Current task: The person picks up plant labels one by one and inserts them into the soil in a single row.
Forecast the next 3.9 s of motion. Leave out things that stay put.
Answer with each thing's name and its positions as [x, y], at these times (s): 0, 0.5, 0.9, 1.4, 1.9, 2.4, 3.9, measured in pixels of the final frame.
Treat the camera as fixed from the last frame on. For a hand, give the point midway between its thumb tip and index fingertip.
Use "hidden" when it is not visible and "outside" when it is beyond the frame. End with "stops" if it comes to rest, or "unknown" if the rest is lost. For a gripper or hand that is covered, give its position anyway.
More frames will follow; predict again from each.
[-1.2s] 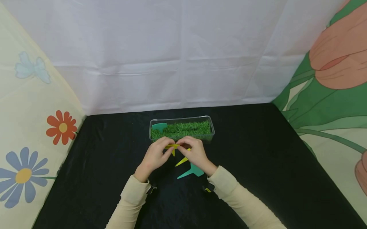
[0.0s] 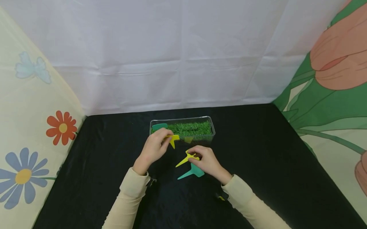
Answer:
yellow plant label: [173, 139] [174, 134] [174, 129] [174, 125] stops
left hand: [180, 137] [180, 132] [180, 128] [180, 122] stops
right hand: [195, 157] [201, 159] [204, 160] [205, 161] [207, 162] stops

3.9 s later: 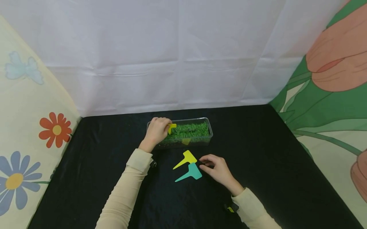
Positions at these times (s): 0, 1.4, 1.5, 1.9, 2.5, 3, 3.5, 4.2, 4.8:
left hand: [178, 125] [179, 125] [179, 125] [179, 125] [180, 126] [180, 126] [180, 125] [173, 124] [164, 125]

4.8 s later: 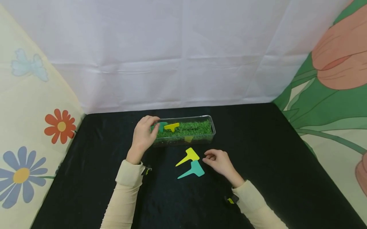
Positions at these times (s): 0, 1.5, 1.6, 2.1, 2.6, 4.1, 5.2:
teal plant label: [195, 169] [195, 169] [195, 169] [195, 169] [194, 170] [188, 169] [188, 162]
left hand: [167, 122] [158, 140] [158, 141] [158, 139] [160, 140] [161, 142] [163, 142]
right hand: [211, 158] [209, 170] [209, 173] [208, 175] [208, 175] [204, 168] [201, 156]

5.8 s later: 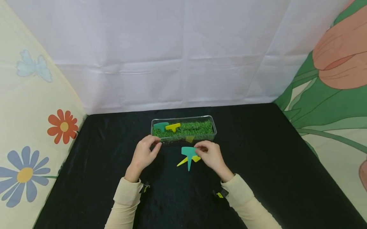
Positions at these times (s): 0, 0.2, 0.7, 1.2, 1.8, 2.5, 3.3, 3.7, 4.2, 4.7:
teal plant label: [189, 154] [189, 152] [187, 147] [187, 148] [185, 148] [183, 137] [187, 125] stops
left hand: [168, 143] [172, 143] [186, 144] [194, 146] [193, 146] [189, 134] [193, 122] stops
right hand: [202, 149] [202, 148] [201, 145] [198, 145] [196, 146] [201, 157] [200, 169] [200, 170] unknown

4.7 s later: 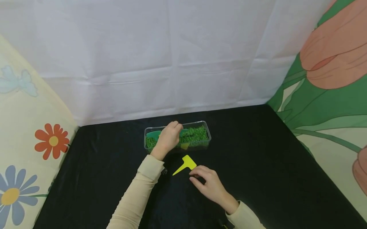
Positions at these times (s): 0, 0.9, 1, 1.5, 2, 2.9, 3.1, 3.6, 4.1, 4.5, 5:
left hand: [189, 130] [190, 130] [190, 130] [190, 131] [191, 131] [179, 136] [175, 138] [170, 149] [161, 159] [153, 162] [148, 165]
right hand: [197, 178] [197, 178] [197, 178] [198, 178] [198, 177] [198, 177] [198, 176] [201, 172] [202, 165] stops

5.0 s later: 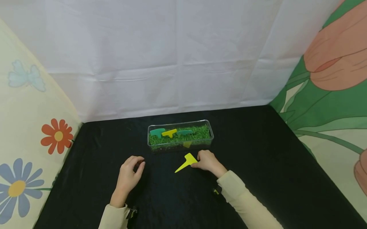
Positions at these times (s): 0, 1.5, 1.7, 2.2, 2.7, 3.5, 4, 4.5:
left hand: [152, 162] [152, 165] [153, 165] [153, 165] [153, 165] [153, 166] [153, 165] [160, 159]
right hand: [204, 165] [204, 165] [204, 164] [204, 164] [203, 164] [204, 163] [204, 156] [203, 155]

